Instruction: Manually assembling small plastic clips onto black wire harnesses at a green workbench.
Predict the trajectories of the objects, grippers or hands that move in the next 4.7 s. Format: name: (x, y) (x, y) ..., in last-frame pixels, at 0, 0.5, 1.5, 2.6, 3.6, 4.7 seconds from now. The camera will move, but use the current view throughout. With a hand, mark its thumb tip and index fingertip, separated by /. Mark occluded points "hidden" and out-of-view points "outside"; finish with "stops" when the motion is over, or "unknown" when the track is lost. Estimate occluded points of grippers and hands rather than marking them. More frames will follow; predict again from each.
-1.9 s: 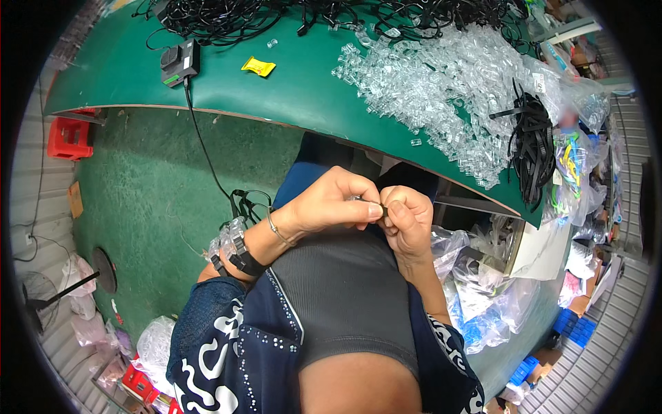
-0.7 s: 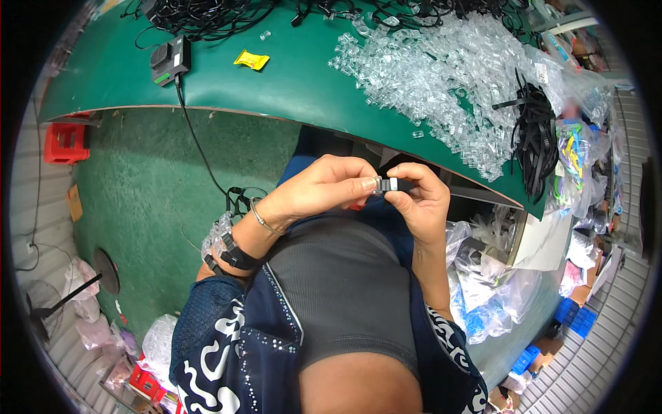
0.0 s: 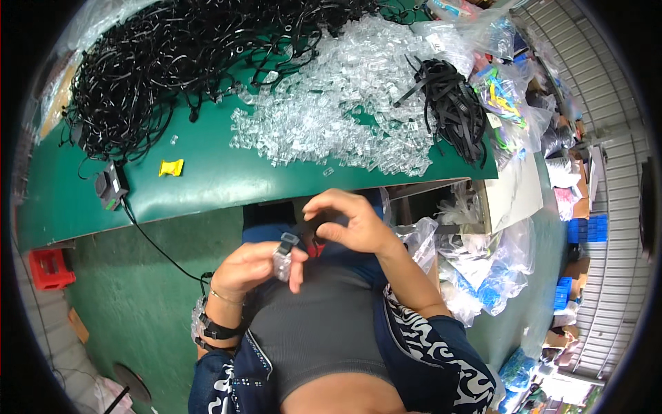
thin black cord with end connectors: hidden hidden (293, 160) (331, 186) (336, 213) (352, 239)
flat black strap: hidden hidden hidden (350, 212) (357, 263) (354, 240)
left hand: (266, 265)/(303, 256) (319, 282)/(346, 276) (254, 171)/(285, 167) (312, 195)/(326, 181) (330, 230)/(334, 210) (343, 251)/(345, 239)
right hand: (317, 231)/(312, 212) (309, 87)/(308, 66) (344, 174)/(340, 165) (357, 228)/(355, 204) (344, 218)/(338, 221) (364, 230)/(355, 229)

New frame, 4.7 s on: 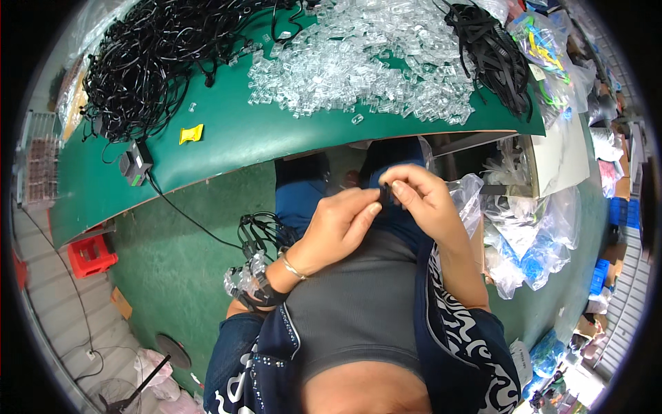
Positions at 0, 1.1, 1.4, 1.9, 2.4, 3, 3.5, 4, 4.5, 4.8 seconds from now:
thin black cord with end connectors: (384, 194) (400, 220) (387, 210) (380, 186) hidden hidden hidden hidden hidden hidden
flat black strap: (387, 195) (422, 189) (394, 168) (423, 146) (402, 153) (387, 162) (394, 166) (402, 138) (415, 149) (412, 141)
small clear plastic loop clip: (357, 119) (357, 119) (357, 119) (357, 119) (371, 134) (384, 151) (395, 162) hidden hidden hidden
left hand: (374, 208)/(376, 194) (390, 224)/(393, 218) (384, 203)/(382, 203) (369, 154)/(364, 143) (367, 142)/(362, 133) (373, 162)/(377, 151) (380, 153)/(382, 155) (388, 111)/(387, 128) (366, 44)/(361, 41) (378, 40)/(376, 41)
right hand: (397, 183)/(388, 183) (454, 142)/(443, 151) (395, 177)/(390, 184) (421, 157)/(409, 153) (410, 161)/(402, 167) (395, 168)/(390, 178) (400, 168)/(398, 173) (406, 157)/(417, 149) (425, 162)/(428, 155) (424, 158)/(428, 150)

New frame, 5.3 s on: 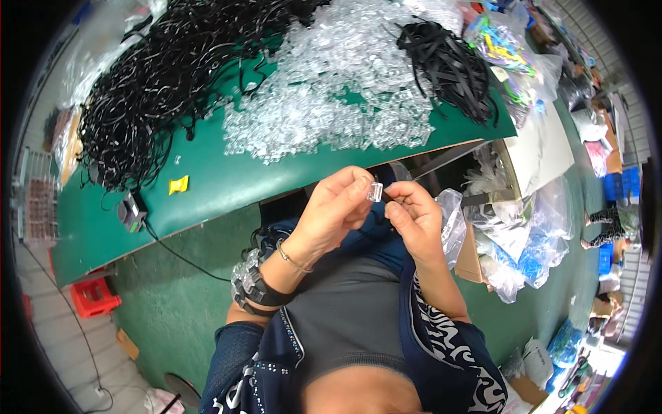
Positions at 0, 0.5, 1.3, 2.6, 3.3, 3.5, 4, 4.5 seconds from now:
flat black strap: (387, 197) (366, 204) (358, 204) (358, 213) (342, 222) (351, 221) (342, 218) (343, 224)
clear plastic buckle: (374, 191) (349, 192) (346, 199) (345, 211) (341, 234) (332, 239) hidden hidden
left hand: (362, 177)/(370, 186) (335, 180)/(345, 194) (331, 186)/(346, 198) (339, 206)/(339, 199) (329, 216)/(330, 218) (333, 218)/(336, 219) (331, 218)/(341, 210) (330, 224)/(336, 215)
right hand: (389, 208)/(387, 191) (372, 216)/(371, 202) (367, 212)/(364, 198) (372, 213)/(360, 220) (349, 224)/(350, 210) (346, 229)/(346, 210) (346, 228)/(351, 207) (347, 231)/(345, 208)

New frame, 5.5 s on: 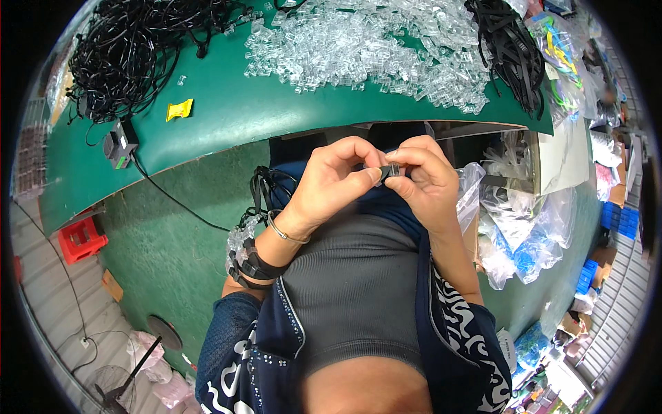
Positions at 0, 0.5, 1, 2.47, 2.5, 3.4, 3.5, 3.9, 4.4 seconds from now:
thin black cord with end connectors: hidden hidden hidden hidden hidden (355, 177) (356, 180) (375, 179) (398, 179)
clear plastic buckle: hidden hidden (353, 176) (385, 180) (385, 180) hidden hidden hidden hidden
clear plastic buckle: hidden hidden hidden hidden hidden (270, 132) (302, 132) (378, 145) (368, 156)
left hand: (375, 173)/(379, 168) (376, 177)/(378, 176) (390, 186)/(382, 170) (379, 177)/(385, 186) (377, 178)/(384, 185) (286, 140)/(293, 136) (326, 143)/(333, 138) (394, 154)/(389, 168) (382, 175)/(391, 157)
right hand: (385, 180)/(391, 157) (381, 192)/(383, 165) (396, 174)/(401, 174) (390, 193)/(397, 167) (392, 192)/(399, 166) (396, 191)/(402, 179) (391, 196)/(402, 183) (349, 256)/(373, 234) outside

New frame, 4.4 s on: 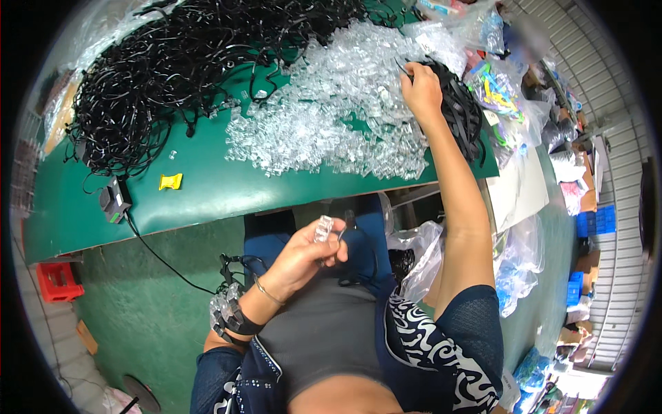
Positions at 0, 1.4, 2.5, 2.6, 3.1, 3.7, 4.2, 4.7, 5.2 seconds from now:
thin black cord with end connectors: (350, 243) (350, 232) (359, 241) (358, 241) (354, 239) (356, 242) (363, 271) (373, 274) (367, 264)
clear plastic buckle: (324, 228) (329, 239) (346, 259) (346, 259) (337, 258) (339, 259) (343, 265) (350, 267) (346, 258)
flat black strap: (404, 70) (357, 248) (355, 261) (354, 261) (356, 254) (356, 252) (369, 266) (388, 257) (373, 228)
left hand: (335, 242)/(343, 227) (343, 244)/(347, 231) (347, 259)/(354, 237) (345, 256)/(352, 237) (345, 252)/(346, 237) (345, 258)/(350, 239) (353, 273)/(356, 268) (362, 280)/(366, 273) (359, 266)/(358, 264)
right hand: (403, 74)/(408, 66) (361, 242)/(354, 242) (363, 247)/(359, 250) (365, 246)/(359, 247) (359, 245)/(355, 248) (364, 246)/(357, 245) (372, 262)/(368, 260) (420, 216)/(405, 228) (370, 226)/(370, 227)

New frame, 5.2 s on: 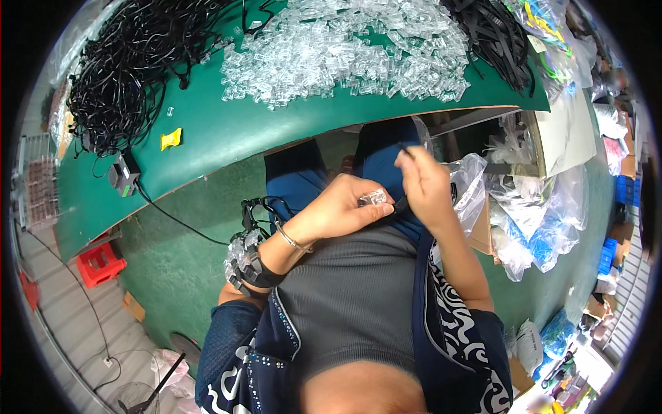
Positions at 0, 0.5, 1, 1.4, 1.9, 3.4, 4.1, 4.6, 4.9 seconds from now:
thin black cord with end connectors: (399, 206) (388, 182) (375, 158) hidden hidden (369, 182) hidden hidden hidden
clear plastic buckle: (374, 198) (316, 118) (326, 104) (329, 130) (345, 165) (338, 149) (334, 163) (336, 165) (346, 169)
flat black strap: (407, 160) (442, 129) (416, 137) (384, 149) (370, 159) (387, 147) (359, 173) (360, 171) (365, 172)
small clear plastic loop clip: hidden hidden (335, 101) (353, 122) (364, 148) hidden (376, 180) stops
left hand: (389, 208)/(388, 205) (330, 118)/(329, 105) (329, 108)/(327, 98) (345, 136)/(340, 123) (353, 157)/(353, 145) (340, 149)/(348, 156) (320, 153)/(331, 158) (325, 156)/(334, 160) (331, 160)/(341, 161)
right hand: (402, 159)/(403, 160) (438, 136)/(422, 141) (413, 146)/(401, 154) (390, 160)/(381, 169) (377, 167)/(375, 182) (399, 166)/(396, 151) (362, 185)/(361, 172) (364, 181)/(362, 163) (367, 181)/(363, 164)

